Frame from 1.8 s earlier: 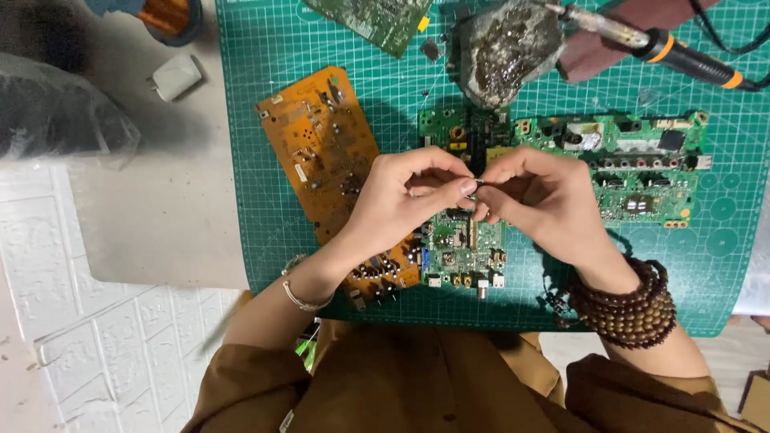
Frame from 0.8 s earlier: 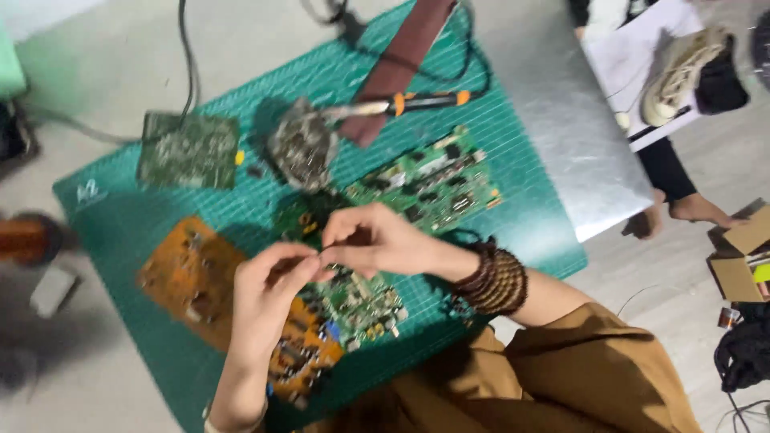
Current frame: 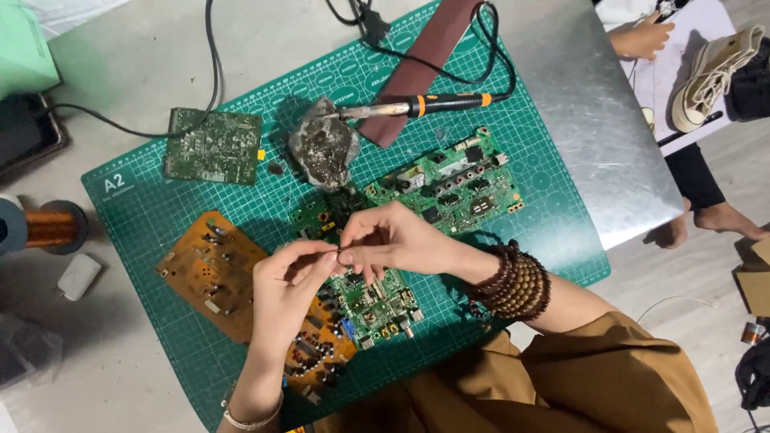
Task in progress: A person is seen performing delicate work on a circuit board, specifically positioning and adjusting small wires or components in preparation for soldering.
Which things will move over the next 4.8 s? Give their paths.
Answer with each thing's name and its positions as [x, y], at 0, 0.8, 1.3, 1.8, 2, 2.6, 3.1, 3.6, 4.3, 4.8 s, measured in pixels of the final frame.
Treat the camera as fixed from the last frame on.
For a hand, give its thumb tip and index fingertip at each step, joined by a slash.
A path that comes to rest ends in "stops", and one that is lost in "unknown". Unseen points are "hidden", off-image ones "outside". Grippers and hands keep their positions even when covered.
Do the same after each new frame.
small black component with bent wire leads: [339, 253] [336, 242] [342, 243] [326, 248] [332, 245] [336, 254] [324, 247] [336, 257] [331, 243] [334, 250]
left hand: [334, 258]/[335, 250] [327, 253]/[331, 250] [337, 257]/[336, 254] [323, 260]/[320, 260] [327, 257]/[326, 253] [331, 261]/[334, 255] [315, 256]/[317, 246] [325, 272]/[332, 256] [330, 264]/[328, 255] [317, 259]/[315, 234]
right hand: [344, 260]/[341, 256] [349, 248]/[347, 252] [350, 242]/[354, 254] [336, 243]/[339, 253] [344, 242]/[349, 254] [342, 260]/[338, 262] [359, 228]/[336, 243] [342, 249]/[344, 267] [340, 245]/[336, 254] [348, 253]/[345, 259]

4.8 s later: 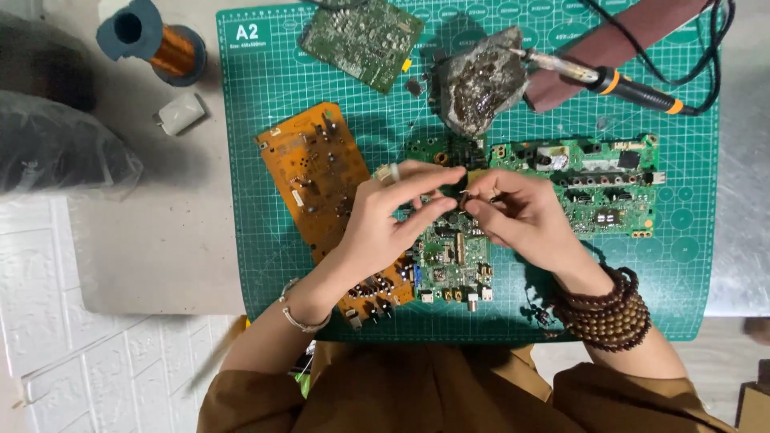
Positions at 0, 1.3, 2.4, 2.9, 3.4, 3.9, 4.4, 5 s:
small black component with bent wire leads: [464, 197] [459, 194] [459, 182] [462, 185] [469, 187] [465, 190] [464, 196] [463, 196]
left hand: [447, 200]/[462, 173] [449, 199]/[460, 187] [443, 190]/[457, 170] [444, 190]/[455, 163] [453, 201]/[461, 173] [460, 207]/[466, 175] [459, 212]/[465, 181] [462, 218]/[465, 186]
right hand: [471, 207]/[466, 211] [460, 197]/[462, 207] [510, 181]/[471, 164] [482, 190]/[472, 175] [478, 187]/[476, 175] [478, 188]/[476, 179] [476, 191]/[472, 178] [471, 199]/[469, 181]

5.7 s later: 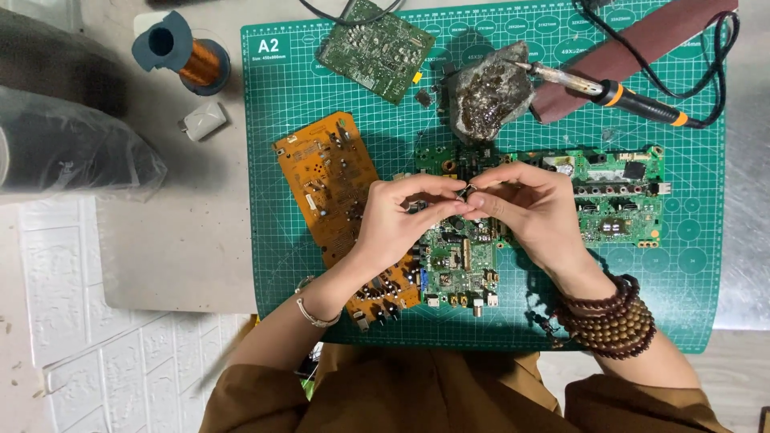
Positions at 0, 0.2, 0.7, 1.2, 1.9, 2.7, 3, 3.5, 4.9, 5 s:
left hand: [461, 209]/[465, 186] [460, 208]/[466, 185] [455, 210]/[459, 194] [456, 208]/[459, 178] [447, 203]/[453, 197] [450, 205]/[460, 197] [453, 204]/[465, 189] [453, 208]/[464, 187] [446, 196]/[459, 191] [446, 196]/[460, 193]
right hand: [472, 201]/[472, 184] [475, 195]/[474, 186] [477, 204]/[476, 204] [476, 197]/[472, 199] [476, 198]/[473, 201] [480, 198]/[479, 204] [479, 200]/[476, 205] [481, 204]/[480, 210] [470, 210]/[467, 221] [467, 211]/[466, 224]

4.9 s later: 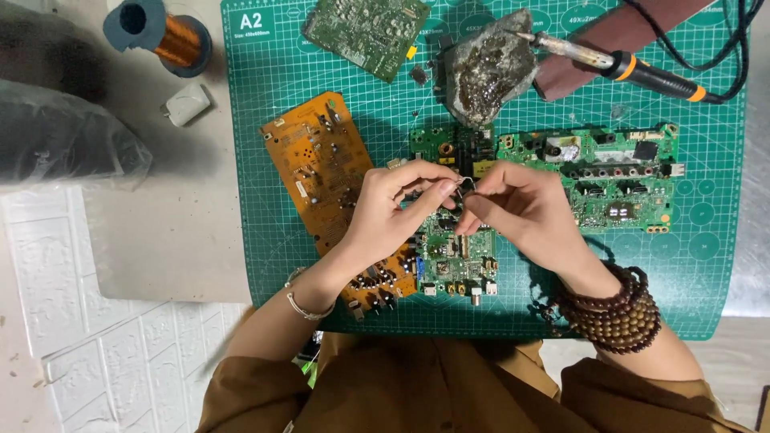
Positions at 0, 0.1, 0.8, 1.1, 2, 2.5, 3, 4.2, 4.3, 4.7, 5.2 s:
right hand: [473, 199]/[468, 211] [469, 201]/[467, 214] [472, 193]/[469, 216] [474, 189]/[468, 212] [477, 183]/[467, 198] [473, 184]/[463, 184] [469, 186]/[464, 188] [467, 181]/[461, 184] [467, 179]/[462, 182] [476, 177]/[469, 174] [480, 172]/[471, 167]

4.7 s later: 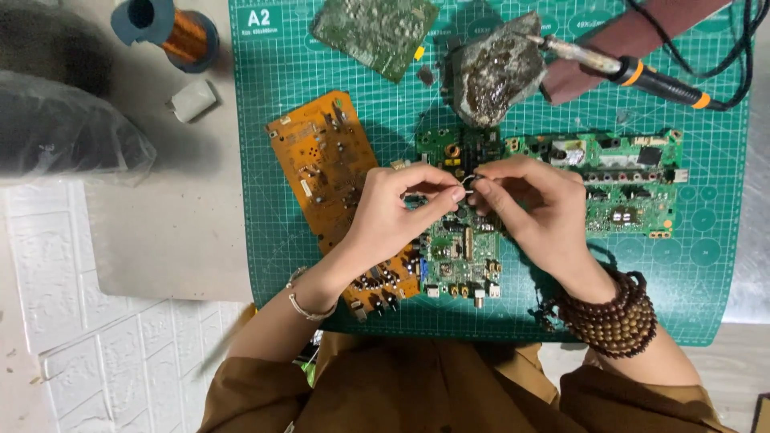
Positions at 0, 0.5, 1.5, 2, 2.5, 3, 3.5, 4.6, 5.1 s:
small black component with bent wire leads: [470, 183] [472, 181] [464, 188] [453, 172] [458, 170] [457, 186] [456, 190] [458, 192] [464, 190]
left hand: [456, 194]/[462, 190] [455, 188]/[463, 184] [455, 195]/[460, 183] [437, 179]/[446, 173] [452, 180]/[452, 169] [451, 191]/[454, 181] [453, 200]/[465, 196] [444, 195]/[454, 184] [448, 195]/[453, 183]
right hand: [481, 179]/[475, 175] [486, 173]/[476, 169] [568, 143]/[539, 166] [514, 163]/[491, 176] [474, 204]/[478, 144] [459, 203]/[457, 179] [459, 211]/[457, 185] [494, 179]/[467, 144] [479, 190]/[474, 177]

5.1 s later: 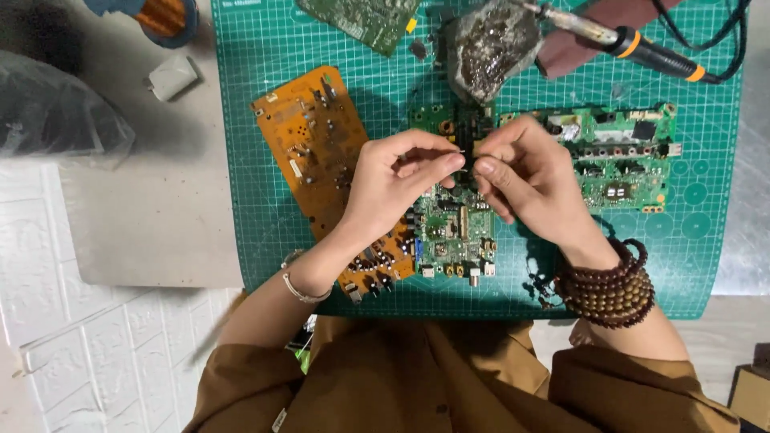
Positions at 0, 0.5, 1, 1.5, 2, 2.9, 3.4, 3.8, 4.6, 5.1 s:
right hand: [484, 159]/[479, 146] [473, 175]/[478, 139] [463, 181]/[476, 101] [461, 191]/[468, 105] [462, 187]/[467, 121] [471, 174]/[476, 148] [474, 157]/[472, 143] [475, 158]/[467, 144] stops

